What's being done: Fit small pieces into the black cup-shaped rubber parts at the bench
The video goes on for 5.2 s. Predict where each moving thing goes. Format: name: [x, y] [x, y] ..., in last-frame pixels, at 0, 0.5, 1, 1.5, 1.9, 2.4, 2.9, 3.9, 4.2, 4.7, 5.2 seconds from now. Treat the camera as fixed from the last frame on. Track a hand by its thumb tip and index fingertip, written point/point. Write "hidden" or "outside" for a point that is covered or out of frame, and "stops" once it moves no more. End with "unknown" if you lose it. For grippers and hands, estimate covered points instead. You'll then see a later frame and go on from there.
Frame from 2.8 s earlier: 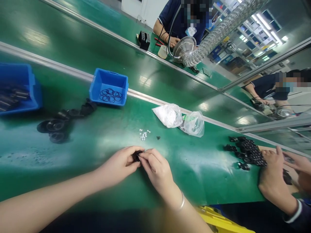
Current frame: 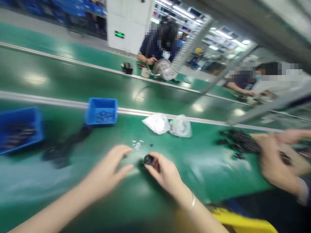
black cup-shaped rubber part: [149, 161] [202, 158] [242, 161] [242, 161] [242, 161] [242, 161] [242, 161] [242, 161] [242, 161] hidden hidden
black cup-shaped rubber part: [85, 131] [99, 141] [113, 150] [127, 159] [127, 161] [128, 165] [130, 167] [131, 168] [131, 166] [132, 167] [132, 164]
small white plastic piece: hidden hidden hidden hidden [143, 152] [143, 153] [130, 165] hidden hidden hidden hidden
right hand: [149, 166]/[149, 156] [205, 150]/[209, 148] [146, 144]/[145, 143] [147, 153]/[146, 154] [146, 155]/[144, 151] [146, 153]/[145, 155] [136, 168]/[131, 166] [136, 169]/[130, 166] [154, 149]/[153, 149] [152, 147]/[151, 147] [148, 150]/[149, 149]

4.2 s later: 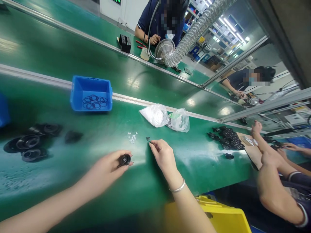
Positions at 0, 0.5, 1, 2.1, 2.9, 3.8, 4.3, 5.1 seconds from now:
black cup-shaped rubber part: [125, 160] [119, 165] [112, 170] [119, 159] [117, 160] [122, 164] [122, 174] [134, 172]
left hand: [131, 167]/[133, 154] [130, 168]/[133, 158] [131, 170]/[133, 157] [127, 166]/[132, 155] [127, 166]/[131, 154] [128, 159]/[133, 156] [127, 165]/[133, 157] [133, 165]/[135, 160]
right hand: [152, 144]/[150, 143] [150, 141]/[148, 141] [146, 145]/[147, 144] [131, 167]/[125, 159] [130, 169]/[122, 158] [140, 162]/[135, 150] [127, 173]/[122, 160] [125, 174]/[125, 160]

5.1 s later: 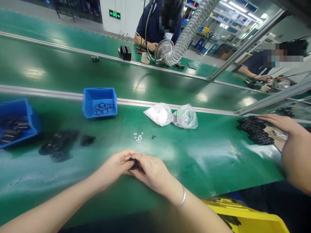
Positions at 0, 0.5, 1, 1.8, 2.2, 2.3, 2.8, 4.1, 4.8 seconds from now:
black cup-shaped rubber part: [134, 164] [165, 149] [244, 142] hidden hidden hidden hidden hidden hidden
black cup-shaped rubber part: [87, 140] [87, 140] [97, 143] [118, 150] [120, 151] [120, 151] [125, 157] [131, 161] [129, 161]
small white plastic piece: hidden hidden hidden [143, 135] [140, 150] [139, 150] [140, 149] hidden [129, 160]
left hand: [138, 162]/[141, 158] [121, 150]/[122, 137] [96, 140]/[101, 135] [120, 143]/[130, 144] [122, 142]/[131, 147] [122, 142]/[130, 146] [130, 157]/[134, 158] [131, 168]/[138, 156] [135, 167]/[138, 157]
right hand: [132, 171]/[131, 158] [164, 154]/[166, 146] [155, 138]/[151, 135] [147, 135]/[146, 137] [143, 151]/[143, 154] [143, 151]/[142, 154] [143, 150]/[142, 153] [137, 165]/[131, 163] [147, 148]/[146, 150]

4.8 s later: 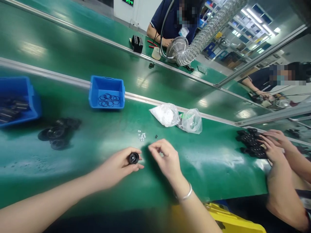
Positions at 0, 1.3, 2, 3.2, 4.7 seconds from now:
bunch of black rubber cups: [58, 133] [58, 133] [58, 133] [120, 141] [101, 143]
left hand: [139, 165]/[142, 156] [136, 159]/[141, 151] [135, 163]/[142, 150] [126, 144]/[127, 140] [133, 159]/[139, 147]
right hand: [152, 148]/[151, 149] [143, 162]/[137, 148] [136, 168]/[134, 156] [148, 139]/[145, 138] [139, 156]/[135, 153]

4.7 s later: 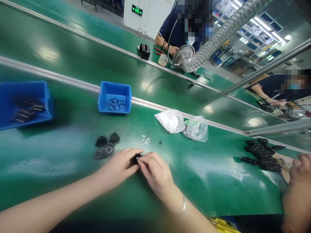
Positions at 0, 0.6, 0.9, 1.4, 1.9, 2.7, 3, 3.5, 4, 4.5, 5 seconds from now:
black cup-shaped rubber part: [135, 159] [137, 158] [144, 162] [148, 163] [141, 161] [135, 159] [131, 157] [131, 158] [131, 159] [146, 163] [158, 166]
left hand: [137, 165]/[143, 153] [134, 165]/[144, 153] [144, 169]/[147, 156] [145, 169]/[147, 156] [143, 169]/[146, 156] [141, 169]/[146, 156] [140, 168]/[145, 154] [140, 169]/[146, 155] [140, 168]/[146, 154] [144, 160]/[150, 155] [144, 157]/[151, 153]
right hand: [143, 162]/[139, 159] [139, 167]/[133, 163] [162, 152]/[159, 153] [163, 146]/[160, 145] [152, 160]/[148, 158] [143, 166]/[139, 162] [144, 171]/[138, 159] [143, 173]/[137, 161] [145, 173]/[140, 158] [149, 169]/[147, 153] [149, 168]/[147, 153]

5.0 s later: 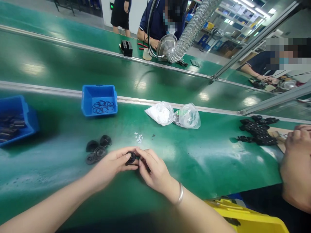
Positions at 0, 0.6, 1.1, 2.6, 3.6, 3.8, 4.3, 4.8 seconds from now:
black cup-shaped rubber part: [132, 158] [138, 158] [133, 157] [129, 170] [213, 151] [249, 139] stops
black cup-shaped rubber part: hidden hidden hidden hidden hidden [124, 149] [128, 157] [128, 157]
left hand: [134, 153]/[142, 149] [139, 156]/[145, 150] [132, 159]/[139, 148] [135, 167]/[140, 148] [115, 142]/[115, 134] [129, 153]/[131, 143] [134, 162]/[135, 151] [134, 162]/[134, 152]
right hand: [143, 164]/[137, 149] [143, 164]/[137, 151] [142, 164]/[137, 149] [137, 168]/[135, 156] [206, 145]/[211, 140] [168, 144]/[166, 142] [143, 140]/[142, 141] [145, 141]/[144, 143]

